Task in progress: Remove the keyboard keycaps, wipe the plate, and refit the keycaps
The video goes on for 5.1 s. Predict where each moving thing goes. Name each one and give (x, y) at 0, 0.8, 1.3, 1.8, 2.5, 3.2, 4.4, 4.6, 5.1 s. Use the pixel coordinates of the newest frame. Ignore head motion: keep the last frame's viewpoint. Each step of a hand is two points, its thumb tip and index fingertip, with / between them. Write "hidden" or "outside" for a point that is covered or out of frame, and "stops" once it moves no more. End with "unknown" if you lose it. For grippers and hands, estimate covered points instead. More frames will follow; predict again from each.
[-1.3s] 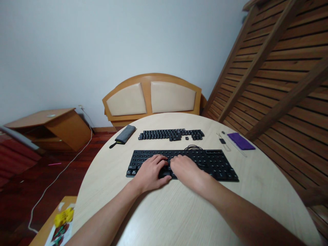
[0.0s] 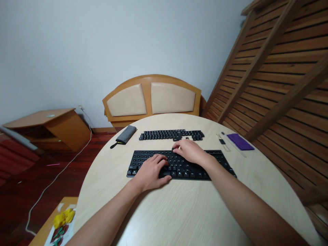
small black keycap: (173, 150) (178, 167) (177, 168) (177, 167) (177, 167) (177, 167) (174, 167) stops
long black keycap: (177, 139) (177, 139) (177, 139) (177, 139) (177, 139) (177, 139) (175, 143) (174, 145) (178, 148)
right hand: (174, 150)/(173, 149) (180, 167)/(178, 168) (181, 168)/(180, 168) (180, 167)/(179, 167) (178, 165)/(178, 166) (181, 166)/(181, 170) (175, 147)/(175, 148) (175, 146)/(175, 150) (182, 152)/(176, 145)

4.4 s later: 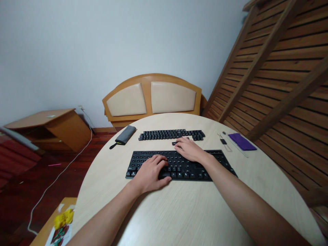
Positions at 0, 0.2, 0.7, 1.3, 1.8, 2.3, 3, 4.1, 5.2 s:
black keyboard: (181, 165) (181, 165) (177, 166) (173, 165) stops
long black keycap: (175, 143) (174, 146) (178, 149) (178, 164) (178, 165) (178, 167) (177, 169) (177, 169) (169, 168)
left hand: (169, 179)/(169, 168) (169, 179)/(169, 168) (164, 178)/(164, 168) (173, 179)/(176, 171) stops
right hand: (175, 147)/(175, 149) (175, 146)/(175, 151) (182, 153)/(176, 146) (184, 170)/(177, 164) (182, 168)/(177, 165) (181, 168)/(177, 167) (181, 171)/(177, 169) (182, 168)/(177, 170) (188, 145)/(185, 145)

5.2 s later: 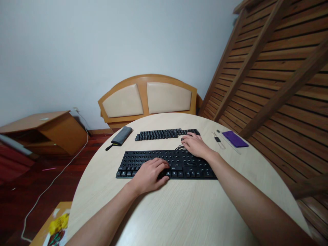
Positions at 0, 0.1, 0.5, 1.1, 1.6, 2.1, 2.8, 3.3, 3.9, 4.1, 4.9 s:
black keyboard: (168, 164) (168, 164) (168, 164) (165, 165) (158, 164) stops
small black keycap: (182, 139) (182, 139) (182, 143) (182, 143) (177, 164) (178, 165) (178, 165) (177, 167) stops
left hand: (168, 177)/(170, 170) (167, 177)/(169, 170) (167, 177)/(169, 170) (165, 177)/(163, 170) (163, 174)/(157, 168) stops
right hand: (184, 144)/(181, 144) (184, 144)/(181, 145) (184, 144)/(181, 146) (184, 142)/(181, 143) (182, 168)/(175, 166) (182, 166)/(176, 166) (182, 166)/(175, 165) (182, 168)/(175, 168) (182, 166)/(178, 171) stops

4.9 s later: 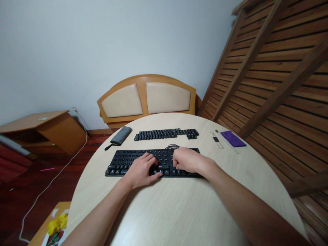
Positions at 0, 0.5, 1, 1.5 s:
left hand: (161, 174)/(156, 168) (161, 173)/(157, 168) (159, 166)/(153, 163) (170, 174)/(173, 163)
right hand: (180, 165)/(175, 169) (179, 165)/(175, 167) (193, 139)/(190, 135) (190, 140)/(188, 139)

